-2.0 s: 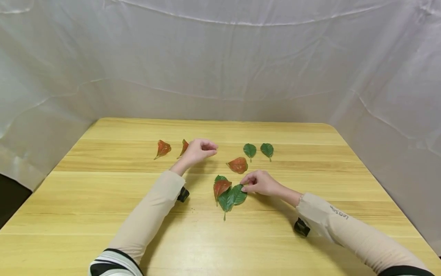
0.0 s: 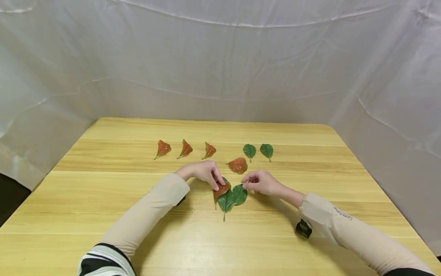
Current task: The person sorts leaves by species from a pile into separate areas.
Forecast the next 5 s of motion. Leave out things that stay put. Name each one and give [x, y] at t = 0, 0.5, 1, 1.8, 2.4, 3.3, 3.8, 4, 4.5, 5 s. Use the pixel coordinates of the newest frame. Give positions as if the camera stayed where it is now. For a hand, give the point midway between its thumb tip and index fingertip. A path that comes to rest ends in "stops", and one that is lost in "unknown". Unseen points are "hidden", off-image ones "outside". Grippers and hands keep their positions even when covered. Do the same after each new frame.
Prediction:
green leaf: [226, 202] [226, 202] [226, 203] [233, 198] [251, 186] [278, 154] [281, 147] [281, 149] stops
right hand: [244, 185] [235, 193] [231, 197] [239, 196] [254, 182] [283, 154] [286, 147] [287, 147] stops

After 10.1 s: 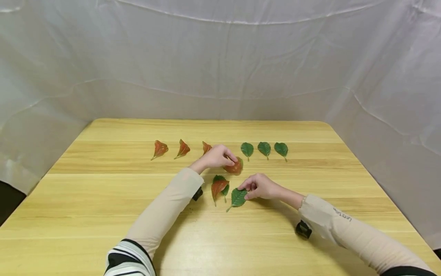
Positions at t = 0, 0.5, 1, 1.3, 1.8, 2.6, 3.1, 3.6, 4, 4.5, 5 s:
red leaf: [234, 165] [227, 163] [211, 162] [201, 161] [182, 161] [152, 167] [148, 172] stops
left hand: [237, 163] [230, 159] [214, 157] [204, 155] [182, 155] [154, 161] [150, 165] [150, 163] [154, 153] [169, 150] [184, 154]

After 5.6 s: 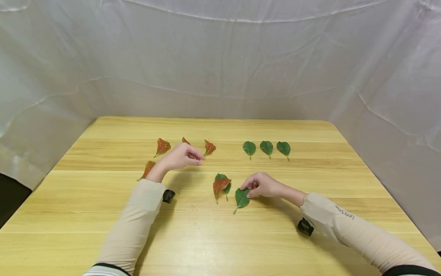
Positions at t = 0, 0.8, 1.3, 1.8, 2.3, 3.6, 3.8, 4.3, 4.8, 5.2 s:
green leaf: [242, 198] [242, 197] [242, 197] [242, 197] [242, 196] [242, 193] [243, 194] [250, 183] [255, 174] [254, 173]
left hand: [204, 162] [219, 176] [222, 181] [222, 183] stops
right hand: [246, 194] [245, 193] [245, 193] [245, 193] [244, 193] [246, 192] [247, 190] [252, 175] [258, 165] [257, 166]

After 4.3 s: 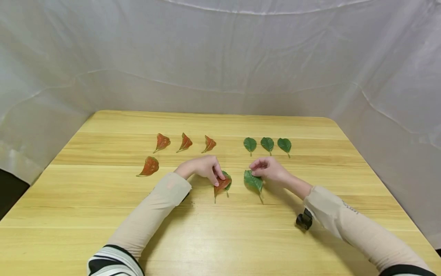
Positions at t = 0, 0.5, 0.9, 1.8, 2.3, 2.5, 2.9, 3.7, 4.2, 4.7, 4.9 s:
green leaf: [253, 181] [257, 171] stops
red leaf: [221, 185] [221, 185] [221, 184] [220, 184] [220, 183] [219, 182] [219, 182] [219, 181] [220, 182] [218, 178] [215, 177]
left hand: [222, 183] [222, 182] [222, 183] [222, 181] [221, 180] [221, 179] [218, 176] [216, 175] [216, 178] [215, 172] [213, 172]
right hand: [253, 171] [258, 162] [258, 162] [250, 172] [240, 180] [237, 182] [232, 183] stops

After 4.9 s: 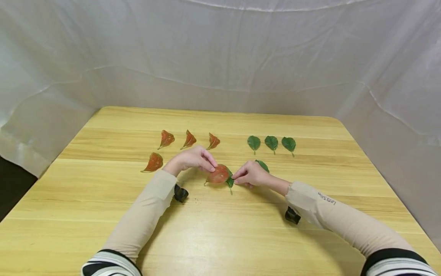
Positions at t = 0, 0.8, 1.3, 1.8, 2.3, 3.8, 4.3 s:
red leaf: [219, 174] [194, 164] [182, 163] stops
left hand: [216, 169] [192, 161] [181, 160] [180, 160] [181, 149] [220, 183] [219, 186]

